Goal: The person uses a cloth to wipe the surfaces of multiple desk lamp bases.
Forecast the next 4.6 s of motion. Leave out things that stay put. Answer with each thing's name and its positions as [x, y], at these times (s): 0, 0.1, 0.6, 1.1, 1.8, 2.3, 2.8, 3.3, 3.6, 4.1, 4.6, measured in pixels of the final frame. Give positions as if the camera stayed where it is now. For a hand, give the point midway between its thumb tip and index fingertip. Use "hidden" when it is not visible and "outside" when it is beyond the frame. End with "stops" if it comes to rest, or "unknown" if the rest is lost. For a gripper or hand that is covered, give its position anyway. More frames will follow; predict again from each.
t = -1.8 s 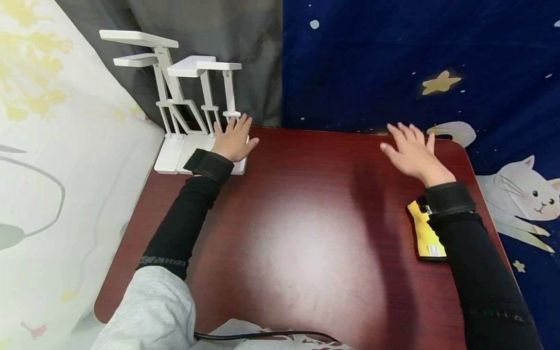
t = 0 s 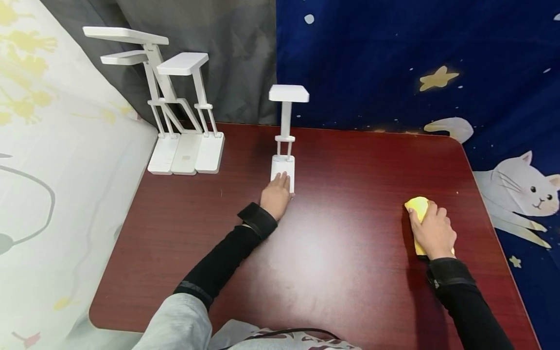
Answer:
white folding desk lamp: [285, 139] [297, 145] [315, 161] stops
folded yellow cloth: [424, 227] [425, 227] [424, 227] [386, 219] [331, 207] [338, 232] [319, 193] [319, 198] [323, 209] [334, 212] [328, 198]
left hand: [298, 188] [306, 193] [323, 208] [305, 198] [305, 201] unknown

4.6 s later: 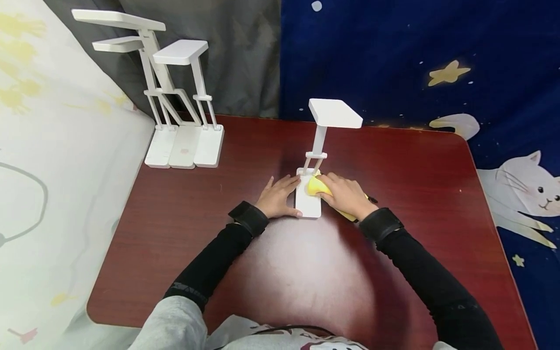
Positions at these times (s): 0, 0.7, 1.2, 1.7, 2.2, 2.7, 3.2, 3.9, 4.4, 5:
folded yellow cloth: [332, 196] [338, 233] [319, 189] [324, 212] [339, 228] [344, 182] [344, 202] [352, 207] [343, 186] [345, 208]
right hand: [321, 188] [321, 224] [306, 182] [309, 205] [323, 219] [334, 171] [329, 193] [338, 198] [332, 173] [330, 200]

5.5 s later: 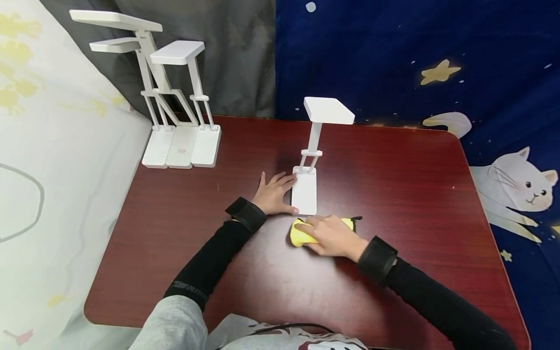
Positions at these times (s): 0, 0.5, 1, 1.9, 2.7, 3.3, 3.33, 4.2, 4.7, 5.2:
folded yellow cloth: [320, 232] [320, 227] [342, 229] [346, 226] [326, 196] [332, 228] [333, 230] [317, 195] [316, 215] [331, 244]
right hand: [307, 235] [306, 226] [324, 227] [331, 216] [316, 183] [318, 221] [318, 224] [305, 184] [304, 207] [312, 239]

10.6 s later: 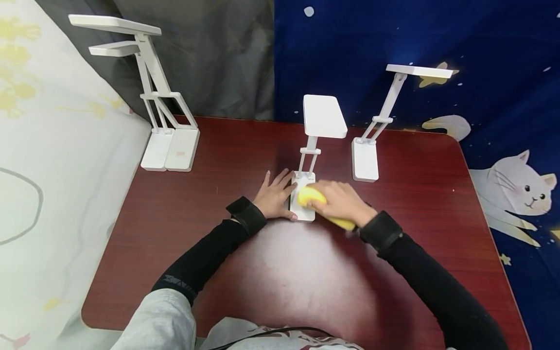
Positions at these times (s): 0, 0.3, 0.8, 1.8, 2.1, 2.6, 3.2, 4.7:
folded yellow cloth: [325, 206] [315, 193] [316, 213] [327, 195] [329, 208] [329, 220] [315, 196] [338, 191]
right hand: [311, 201] [304, 182] [302, 202] [314, 187] [315, 202] [314, 215] [302, 189] [325, 180]

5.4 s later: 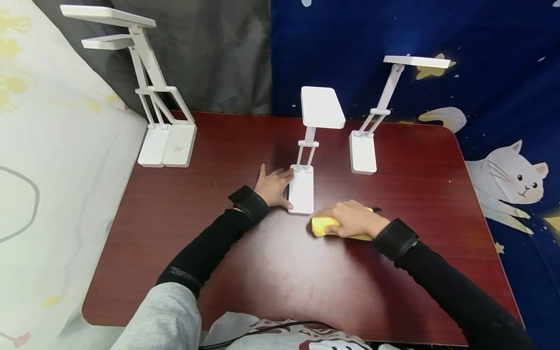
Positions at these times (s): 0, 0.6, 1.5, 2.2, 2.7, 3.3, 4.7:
folded yellow cloth: [337, 183] [337, 182] [322, 229] [331, 225] [306, 225] [335, 227] [323, 231]

